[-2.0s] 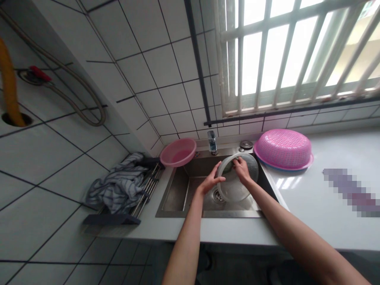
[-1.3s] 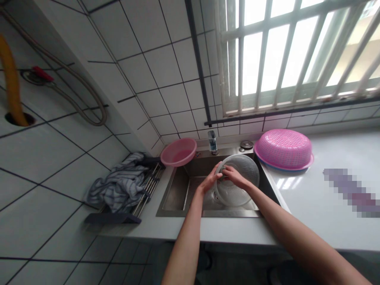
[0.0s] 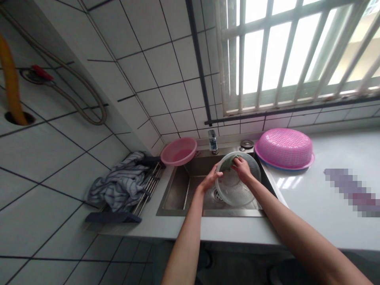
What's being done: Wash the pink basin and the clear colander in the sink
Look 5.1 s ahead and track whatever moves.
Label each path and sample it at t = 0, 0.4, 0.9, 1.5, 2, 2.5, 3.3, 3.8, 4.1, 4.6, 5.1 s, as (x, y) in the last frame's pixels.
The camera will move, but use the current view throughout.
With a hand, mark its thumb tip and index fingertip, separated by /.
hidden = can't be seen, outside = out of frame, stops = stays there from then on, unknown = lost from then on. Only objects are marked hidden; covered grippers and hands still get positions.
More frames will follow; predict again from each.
green scouring pad: (229, 164) (218, 179) (218, 183) (220, 176) (219, 185) (220, 182) (225, 172) (219, 181) (220, 179) (223, 171) (228, 168)
right hand: (232, 159)/(232, 160) (219, 173)/(218, 174) (217, 177)/(216, 177) (221, 169)/(220, 170) (218, 177)/(216, 177) (219, 176)/(217, 178) (228, 165)/(227, 166) (221, 172)/(220, 173) (218, 176)/(216, 177) (222, 171)/(221, 171) (232, 161)/(231, 164)

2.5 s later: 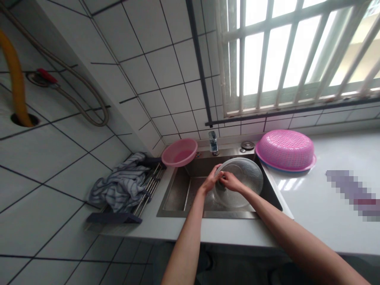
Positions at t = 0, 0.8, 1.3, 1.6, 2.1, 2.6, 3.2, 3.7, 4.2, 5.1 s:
green scouring pad: (220, 183) (226, 173) (220, 183) (220, 180) (223, 172) (229, 169) (230, 169) (232, 166) (223, 174) (221, 183)
right hand: (219, 178)/(218, 179) (229, 166)/(227, 167) (222, 173)/(220, 174) (218, 177)/(216, 178) (223, 172)/(221, 172) (232, 163)/(231, 165) (235, 161)/(234, 164) (236, 160)/(235, 162) (226, 166)/(224, 167) (220, 176)/(219, 177)

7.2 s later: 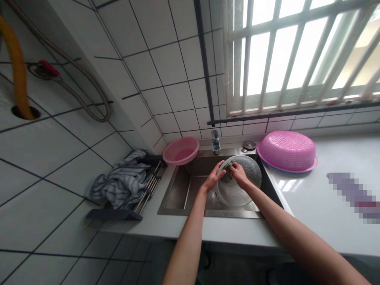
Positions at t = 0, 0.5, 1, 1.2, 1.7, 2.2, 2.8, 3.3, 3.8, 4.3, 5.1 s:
clear plastic colander: (239, 180) (239, 181) (238, 182) (240, 180) (240, 180) (239, 179) (238, 180) (240, 181) (237, 178) (226, 181) (227, 186)
green scouring pad: (227, 172) (227, 170) (225, 172) (231, 168) (232, 167) (231, 167) (229, 168) (228, 171) (229, 166) (228, 162) (228, 165)
left hand: (225, 171)/(225, 161) (224, 170)/(226, 162) (224, 170)/(226, 162) (226, 172)/(226, 162) (226, 172)/(226, 162) (227, 174)/(226, 163) (226, 173)/(225, 162) (226, 173)/(226, 163) (223, 172)/(223, 161) (219, 176)/(218, 164) (219, 175)/(222, 168)
right hand: (226, 165)/(226, 167) (229, 162)/(228, 164) (227, 165)/(226, 166) (233, 161)/(233, 163) (234, 160)/(234, 161) (234, 160)/(235, 162) (231, 162)/(231, 163) (229, 164)/(229, 165) (233, 159)/(233, 160) (230, 166)/(226, 165) (227, 170)/(224, 168)

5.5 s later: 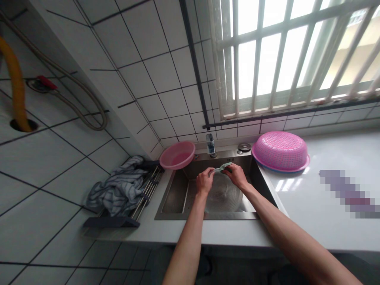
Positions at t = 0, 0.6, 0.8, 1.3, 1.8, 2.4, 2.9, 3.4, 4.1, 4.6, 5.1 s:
left hand: (215, 173)/(216, 169) (217, 174)/(219, 172) (210, 171)/(210, 168) (209, 171)/(209, 168) (208, 171)/(208, 168) (214, 173)/(214, 171) (214, 173)/(214, 170) (214, 173)/(215, 171) (207, 170)/(208, 166) (215, 174)/(216, 169) (210, 172)/(212, 168)

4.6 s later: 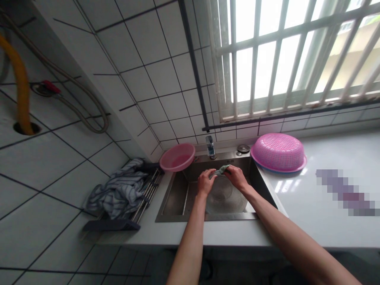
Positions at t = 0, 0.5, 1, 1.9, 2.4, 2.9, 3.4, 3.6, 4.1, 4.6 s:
green scouring pad: (223, 169) (225, 168) (227, 166) (227, 168) (222, 170) (221, 171) (222, 169) (228, 166) (231, 165) (221, 168)
left hand: (215, 175)/(217, 170) (211, 173)/(213, 170) (210, 173)/(212, 170) (212, 174)/(214, 171) (215, 175)/(217, 172) (215, 175)/(217, 173) (211, 174)/(213, 171) (209, 173)/(211, 170) (207, 173)/(207, 169) (209, 173)/(210, 170)
right hand: (224, 172)/(222, 171) (224, 172)/(222, 170) (225, 171)/(224, 170) (225, 172)/(223, 171) (224, 173)/(222, 172) (223, 174)/(222, 173) (224, 173)/(222, 171) (227, 170)/(225, 169) (231, 168)/(229, 167) (223, 173)/(220, 171)

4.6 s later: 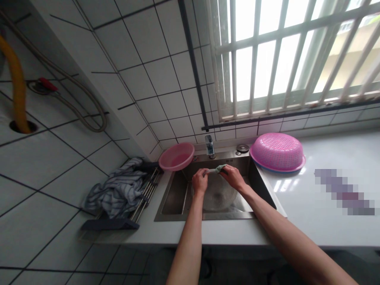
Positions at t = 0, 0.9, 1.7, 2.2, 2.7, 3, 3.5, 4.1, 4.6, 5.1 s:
green scouring pad: (220, 168) (219, 170) (219, 170) (218, 170) (229, 164) (228, 165) (222, 168) (229, 165) (228, 166) (226, 167)
left hand: (208, 173)/(209, 170) (212, 175)/(214, 174) (212, 174)/(214, 174) (213, 175)/(216, 175) (203, 172)/(203, 171) (210, 173)/(210, 165) (211, 174)/(213, 171) stops
right hand: (221, 173)/(219, 171) (222, 175)/(218, 172) (222, 174)/(219, 172) (220, 175)/(218, 174) (228, 166)/(228, 166) (227, 169)/(225, 169) (224, 173)/(222, 171) (227, 169)/(230, 163) (224, 170)/(227, 173) (226, 170)/(223, 162)

